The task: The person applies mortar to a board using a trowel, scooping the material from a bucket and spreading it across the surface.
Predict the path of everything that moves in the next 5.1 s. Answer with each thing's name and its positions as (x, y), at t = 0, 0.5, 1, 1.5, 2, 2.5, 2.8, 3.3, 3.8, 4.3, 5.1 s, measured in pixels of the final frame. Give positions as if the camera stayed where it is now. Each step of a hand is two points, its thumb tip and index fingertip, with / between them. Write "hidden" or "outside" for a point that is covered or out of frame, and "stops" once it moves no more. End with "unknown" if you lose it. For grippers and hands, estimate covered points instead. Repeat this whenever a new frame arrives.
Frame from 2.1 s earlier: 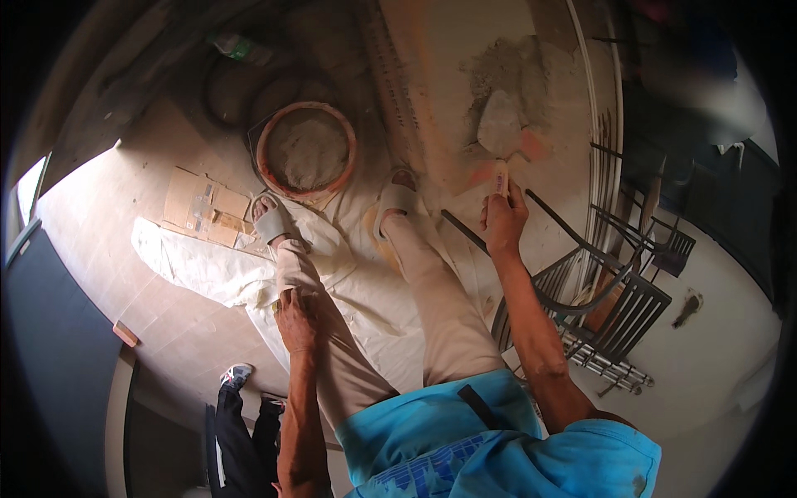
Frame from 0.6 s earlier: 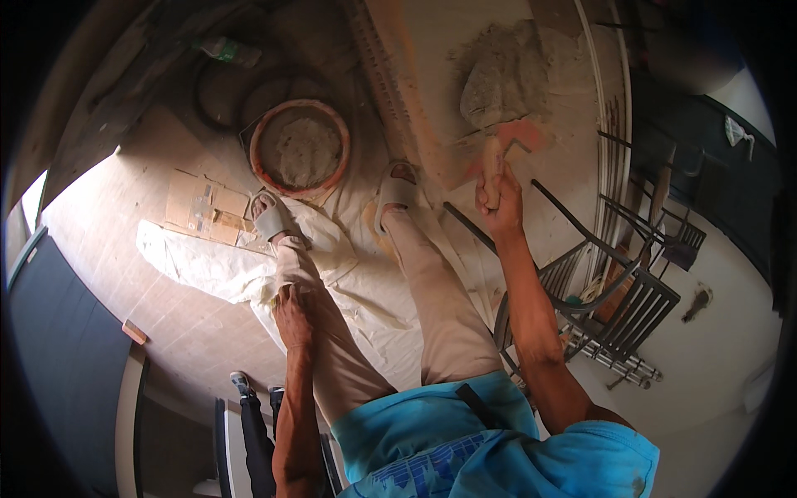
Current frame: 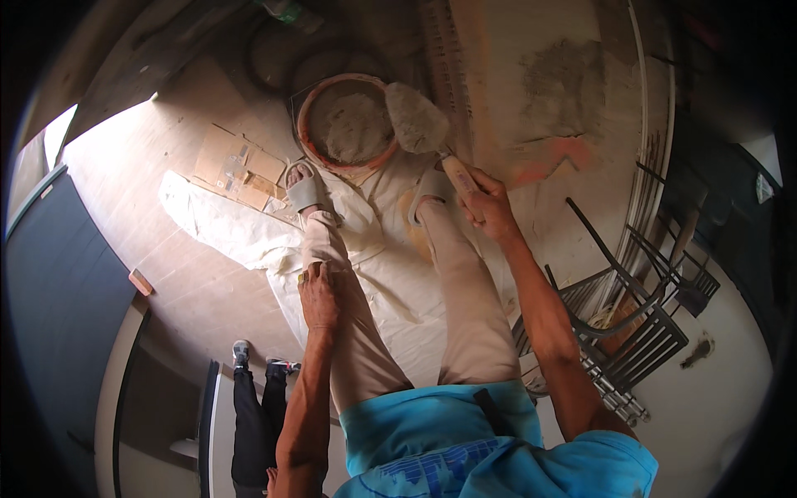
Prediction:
trowel with wooden handle: (435, 146) (376, 147) (375, 148) (383, 155) (380, 159) (391, 125) (386, 100) (405, 128) (385, 113) (393, 109) (393, 141)
right hand: (471, 195)/(456, 167) (409, 181)/(397, 163) (407, 177)/(396, 165) (416, 177)/(408, 168) (413, 177)/(404, 176) (427, 149)/(413, 125) (418, 116)/(410, 104) (432, 143)/(423, 130) (412, 119)/(411, 115) (424, 130)/(413, 109) (395, 182)/(404, 155)

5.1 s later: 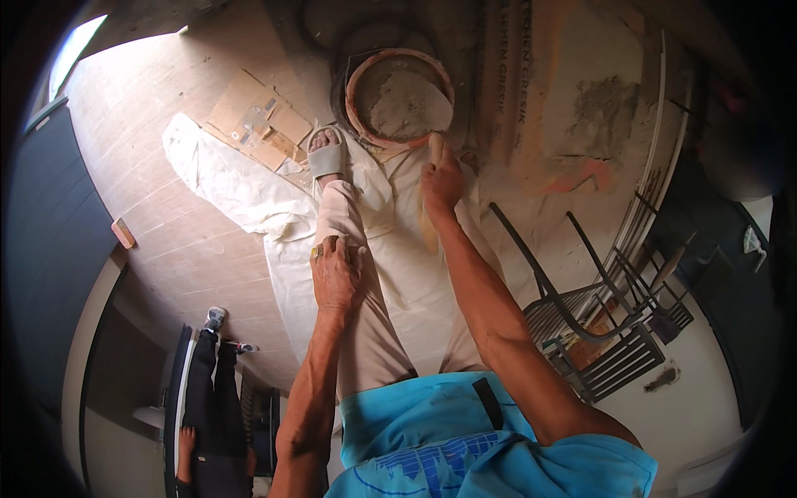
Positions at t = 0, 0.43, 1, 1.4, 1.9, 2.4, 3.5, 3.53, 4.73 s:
trowel with wooden handle: (437, 126) (435, 123) (422, 135) (426, 131) (437, 139) (455, 105) (447, 89) (446, 89) (425, 107)
right hand: (431, 166)/(446, 142) (431, 163)/(443, 140) (432, 182)/(438, 153) (433, 176)/(439, 147) (459, 177)/(451, 150) (477, 127)/(476, 121) (470, 121)/(462, 101) (467, 123)/(460, 102) (453, 155)/(451, 124)

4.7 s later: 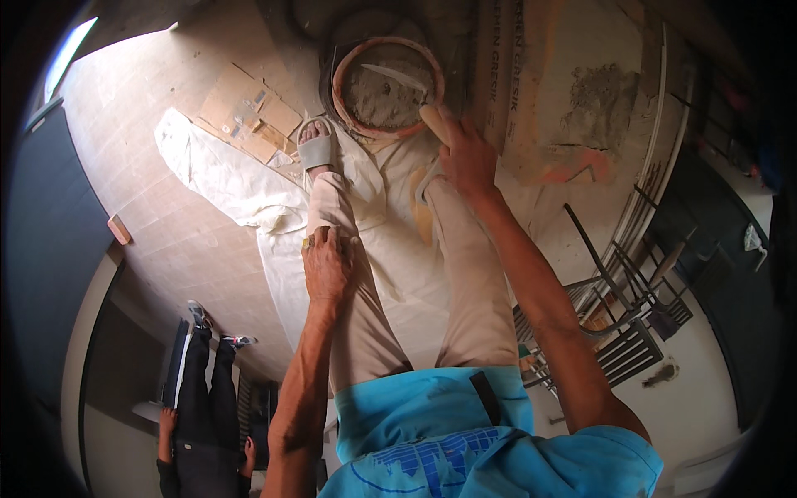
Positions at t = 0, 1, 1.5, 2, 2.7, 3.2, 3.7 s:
trowel with wooden handle: (417, 95) (395, 92) (394, 87) (397, 84) (403, 94) (430, 149) (412, 123)
right hand: (446, 145)/(443, 112) (419, 129)/(417, 99) (423, 122)/(413, 90) (425, 123)/(415, 88) (425, 146)/(425, 110) (442, 212)/(448, 179) (446, 179)/(451, 157)

